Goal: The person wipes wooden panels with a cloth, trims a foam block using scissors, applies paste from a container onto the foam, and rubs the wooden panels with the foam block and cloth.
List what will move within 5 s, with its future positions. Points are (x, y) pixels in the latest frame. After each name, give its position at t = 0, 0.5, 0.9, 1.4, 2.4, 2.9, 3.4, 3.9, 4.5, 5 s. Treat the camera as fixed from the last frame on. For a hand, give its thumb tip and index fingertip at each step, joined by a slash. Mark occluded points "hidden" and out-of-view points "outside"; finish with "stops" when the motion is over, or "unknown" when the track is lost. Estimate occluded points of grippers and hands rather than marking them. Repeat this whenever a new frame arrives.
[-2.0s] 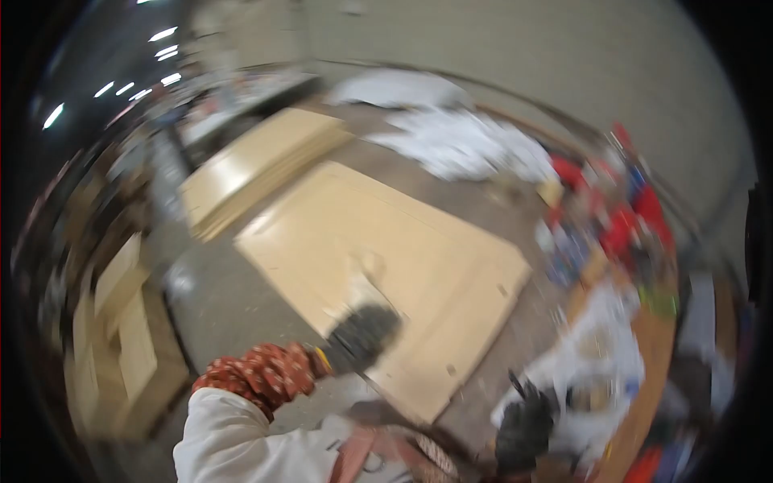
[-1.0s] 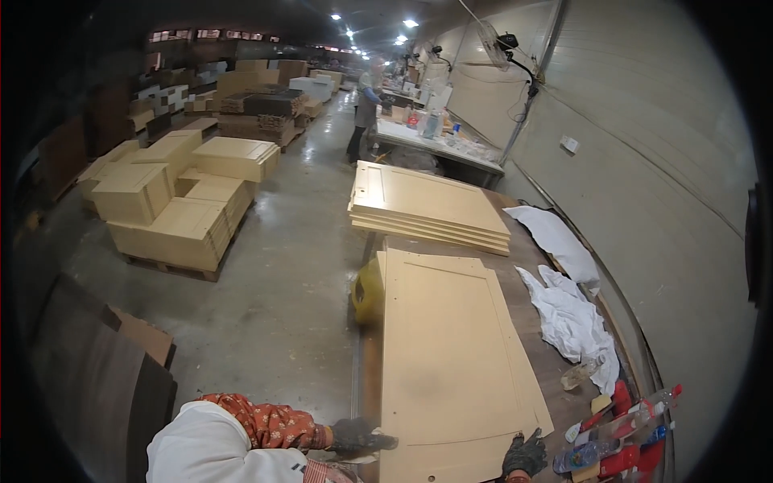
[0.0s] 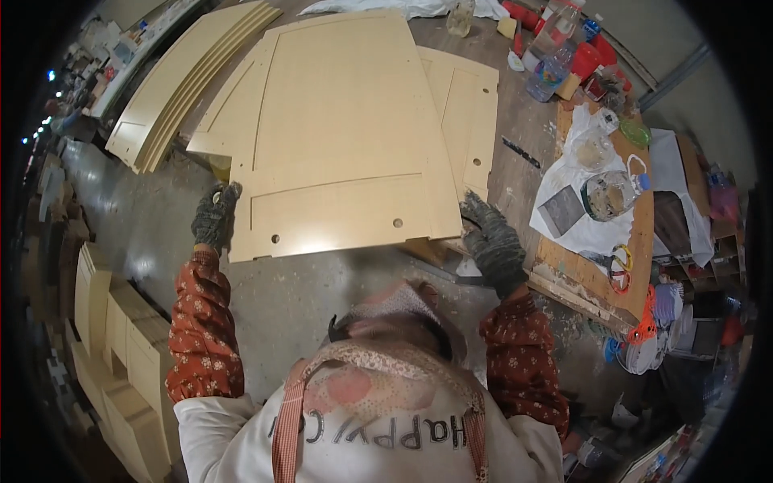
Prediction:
crumpled cream cloth: (309, 243) (280, 214) (316, 197) (320, 195) (319, 195) (319, 193) (318, 191) (305, 182) (360, 138) (333, 142)
clear cut-off plastic bottle cover: (592, 147) (592, 147) (592, 147) (592, 147) (596, 143) (539, 112) (511, 90) stops
small putty spatula: hidden hidden hidden hidden hidden hidden hidden hidden (592, 164) (491, 238)
left hand: (238, 188)/(229, 192) (354, 240)/(350, 211) (413, 246)/(403, 215) (418, 244)/(405, 215) (414, 247)/(398, 202) (416, 247)/(399, 205) (413, 246)/(395, 203) (388, 207)/(375, 187) (364, 147)/(352, 93) (417, 266)/(411, 263)
right hand: (467, 233)/(465, 202) (466, 231)/(464, 215) (458, 241)/(454, 222) (491, 231)/(482, 213) (590, 148)/(589, 109) (579, 104)/(576, 74) (588, 121)/(586, 112) (637, 106)/(634, 99) (603, 204)/(601, 182) (520, 252)/(507, 246)

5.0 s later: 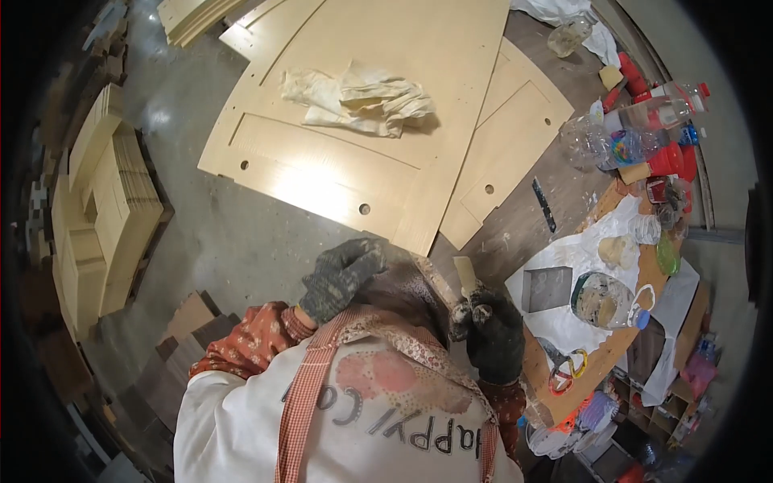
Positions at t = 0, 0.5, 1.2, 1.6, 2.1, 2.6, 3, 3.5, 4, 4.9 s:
small putty spatula: (466, 280) (484, 273) (494, 272) (493, 271) (468, 271) (442, 266) (456, 261) (481, 258) hidden hidden
left hand: (379, 262)/(377, 254) (387, 238)/(389, 255) (383, 256)/(394, 252) (388, 260)/(387, 248) (396, 266)/(388, 240) (400, 266)/(394, 246) (405, 269)/(405, 246) (322, 231)/(288, 212) (353, 215)/(331, 176) (363, 211)/(344, 175)
right hand: (484, 312)/(476, 299) (502, 302)/(494, 291) (512, 297)/(504, 287) (508, 298)/(499, 288) (487, 298)/(477, 290) (465, 290)/(456, 283) (472, 291)/(465, 283) (484, 285)/(477, 285) (437, 239)/(431, 238) (387, 218)/(381, 211)

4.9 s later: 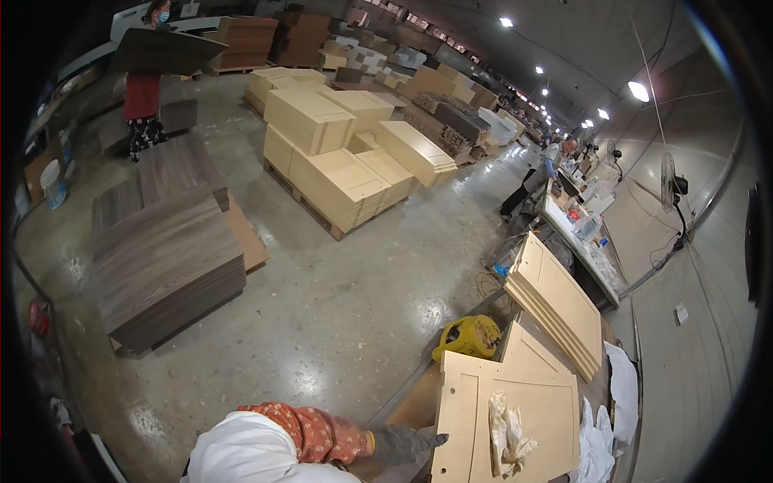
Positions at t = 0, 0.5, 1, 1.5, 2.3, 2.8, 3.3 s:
left hand: (420, 454)/(443, 437) (403, 461)/(425, 452) (407, 443)/(431, 425) outside outside outside outside
right hand: (430, 472)/(430, 466) outside outside outside outside outside (432, 456)/(436, 449)

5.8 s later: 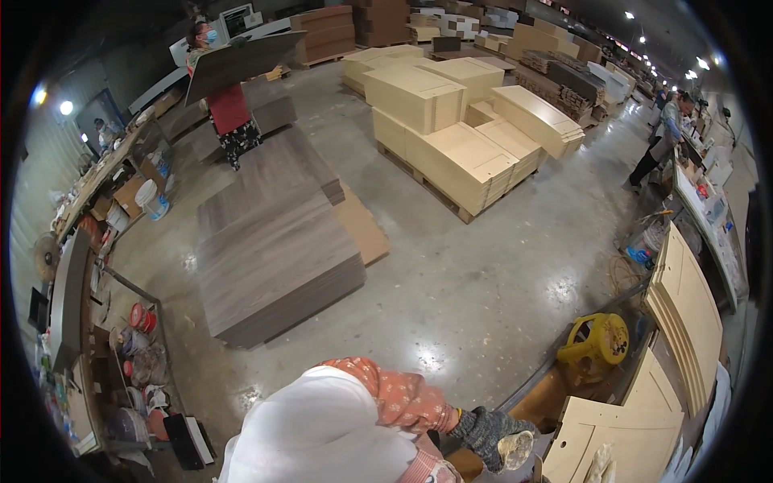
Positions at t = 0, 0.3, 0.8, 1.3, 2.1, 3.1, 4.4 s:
small putty spatula: hidden (538, 474) outside outside hidden outside outside
small cup of beige paste: (515, 449) (514, 453) (507, 468) (496, 463) (482, 478) outside outside
left hand: (496, 469)/(524, 441) (493, 475)/(525, 445) (489, 480)/(526, 457) (490, 472)/(493, 476) outside/(508, 476) outside outside
right hand: outside/(538, 481) outside outside outside outside/(472, 478) outside outside

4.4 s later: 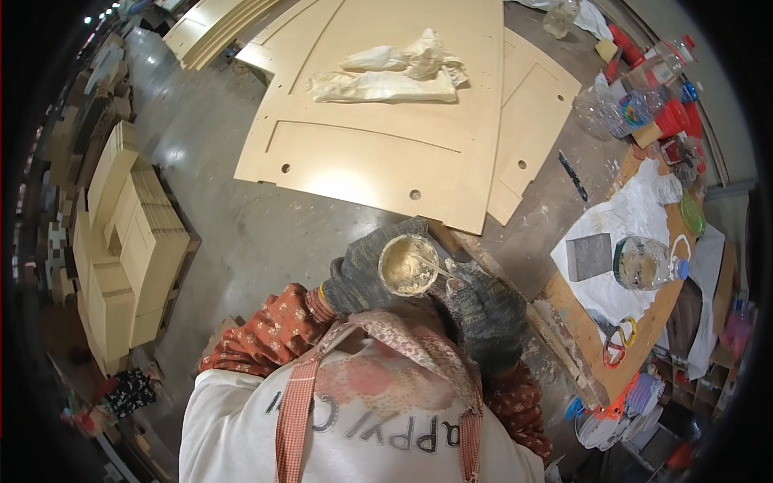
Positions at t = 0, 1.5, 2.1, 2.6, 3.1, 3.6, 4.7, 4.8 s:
small putty spatula: (432, 266) (317, 262) (283, 285) (299, 284) (276, 278) (279, 270) (267, 268) (264, 276)
small cup of beige paste: (408, 264) (349, 259) (321, 272) (317, 280) (306, 272) (315, 267) (308, 266) (314, 266)
left hand: (388, 262)/(400, 242) (362, 278)/(338, 225) (335, 286)/(310, 235) (327, 286)/(302, 241) (325, 292)/(293, 245) (336, 285)/(301, 240) (320, 276)/(294, 237) (328, 275)/(300, 240)
right hand: (453, 305)/(461, 279) (351, 294)/(333, 266) (314, 304)/(292, 294) (331, 302)/(322, 288) (298, 310)/(293, 291) (300, 307)/(295, 287) (293, 296)/(273, 275) (290, 293)/(271, 271)

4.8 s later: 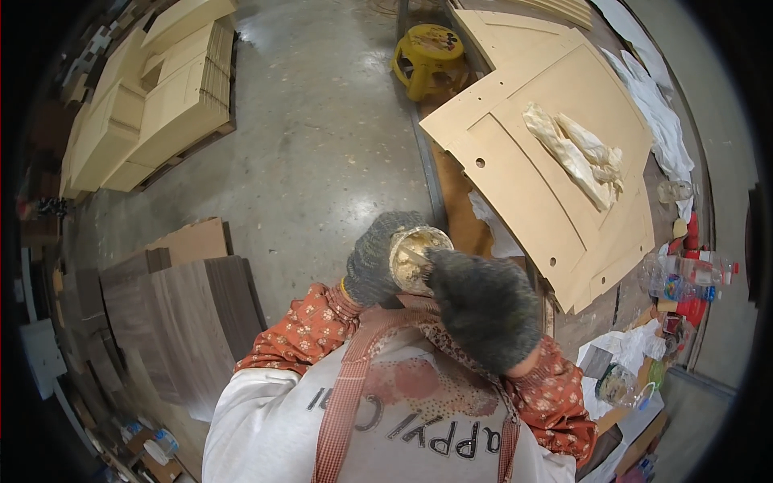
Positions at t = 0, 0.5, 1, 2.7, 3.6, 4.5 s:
small putty spatula: (415, 257) (424, 268) (419, 256) (503, 332) (534, 316) (529, 315)
small cup of beige paste: (419, 258) (424, 263) (417, 264) (486, 300) (481, 290) (465, 286)
left hand: (424, 273)/(424, 226) (433, 280)/(430, 237) (428, 293)/(431, 243) (485, 310)/(495, 284) (476, 307)/(480, 274) (455, 289)/(457, 272)
right hand: (441, 294)/(433, 259) (445, 300)/(433, 270) (431, 295)/(432, 266) (501, 366)/(504, 351) (529, 332)/(546, 320) (523, 335)/(541, 321)

